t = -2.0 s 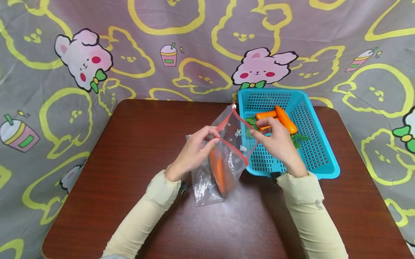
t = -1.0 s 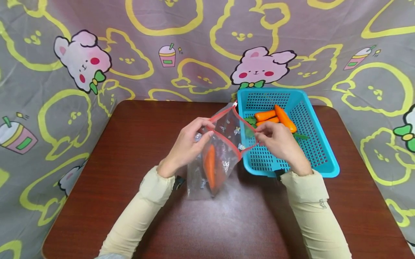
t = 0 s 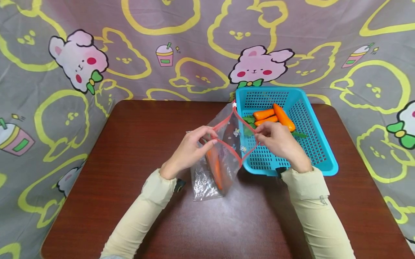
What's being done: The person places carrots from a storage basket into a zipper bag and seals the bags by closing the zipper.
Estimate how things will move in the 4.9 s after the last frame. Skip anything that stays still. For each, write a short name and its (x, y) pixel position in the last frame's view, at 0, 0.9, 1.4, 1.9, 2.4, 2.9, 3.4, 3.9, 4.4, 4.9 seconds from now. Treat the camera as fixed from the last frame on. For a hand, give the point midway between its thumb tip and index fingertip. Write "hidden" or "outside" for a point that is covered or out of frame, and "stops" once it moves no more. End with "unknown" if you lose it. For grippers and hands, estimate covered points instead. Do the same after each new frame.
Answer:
orange carrot with green leaves: (266, 121) (266, 121) (266, 121) (266, 121) (266, 121) (266, 121) (257, 126) (256, 127) (255, 129) (254, 131)
right hand: (255, 135) (254, 142) (270, 122) (268, 111) (261, 113) (260, 122) (260, 124) (258, 126) (257, 131) (257, 133)

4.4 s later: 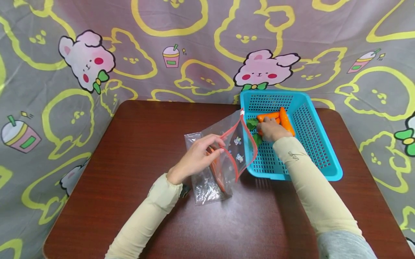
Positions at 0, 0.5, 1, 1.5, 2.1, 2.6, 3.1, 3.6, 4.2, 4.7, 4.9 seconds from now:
orange carrot with green leaves: (261, 132) (261, 133) (262, 133) (264, 132) (270, 127) (272, 123) (273, 119) (274, 117) (276, 115) (277, 113) (277, 111)
right hand: (261, 134) (261, 136) (261, 136) (261, 133) (266, 127) (269, 122) (272, 115) (274, 110) (278, 102) (282, 95) (285, 93)

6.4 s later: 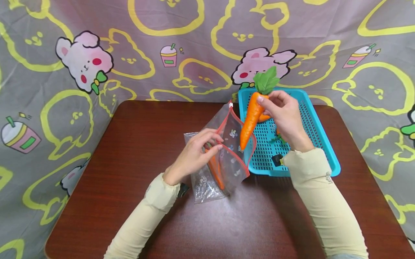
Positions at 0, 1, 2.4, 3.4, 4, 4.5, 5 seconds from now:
orange carrot with green leaves: (216, 169) (216, 169) (216, 169) (204, 167) (199, 169) (201, 172) (202, 174)
orange carrot with green leaves: (252, 117) (242, 134) (221, 162) (211, 159) (207, 163) (209, 165) (211, 168)
left hand: (221, 146) (221, 145) (222, 143) (215, 131) (217, 133) (221, 139) (222, 142)
right hand: (261, 99) (246, 116) (244, 122) (246, 130) (247, 134) (251, 139) (253, 141)

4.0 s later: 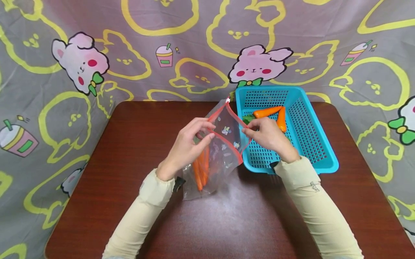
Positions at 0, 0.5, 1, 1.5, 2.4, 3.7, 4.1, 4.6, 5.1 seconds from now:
left hand: (214, 133) (217, 139) (219, 141) (222, 143) (220, 144) stops
right hand: (245, 133) (248, 138) (250, 140) (251, 141) (263, 117) (279, 125) stops

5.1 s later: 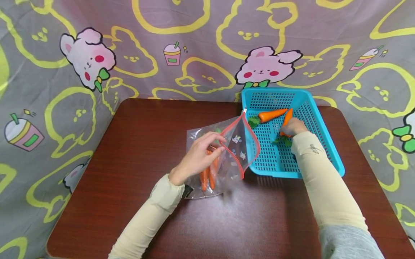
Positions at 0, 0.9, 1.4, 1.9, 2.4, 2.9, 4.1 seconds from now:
orange carrot with green leaves: (286, 122) (286, 121) (288, 117) (289, 115) (290, 109) (290, 103) (277, 95)
right hand: (284, 131) (286, 132) (285, 126) (282, 124) (282, 117) (282, 107) (271, 96)

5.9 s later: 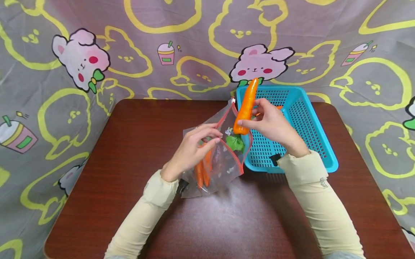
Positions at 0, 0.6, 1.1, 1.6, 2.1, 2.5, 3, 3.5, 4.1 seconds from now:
orange carrot with green leaves: (246, 108) (242, 115) (240, 120) (238, 127) (217, 147) (217, 147) (211, 149) (214, 150) (216, 150)
right hand: (244, 114) (241, 120) (239, 125) (236, 130) (238, 127) (244, 124) (246, 130) (248, 132) (259, 118)

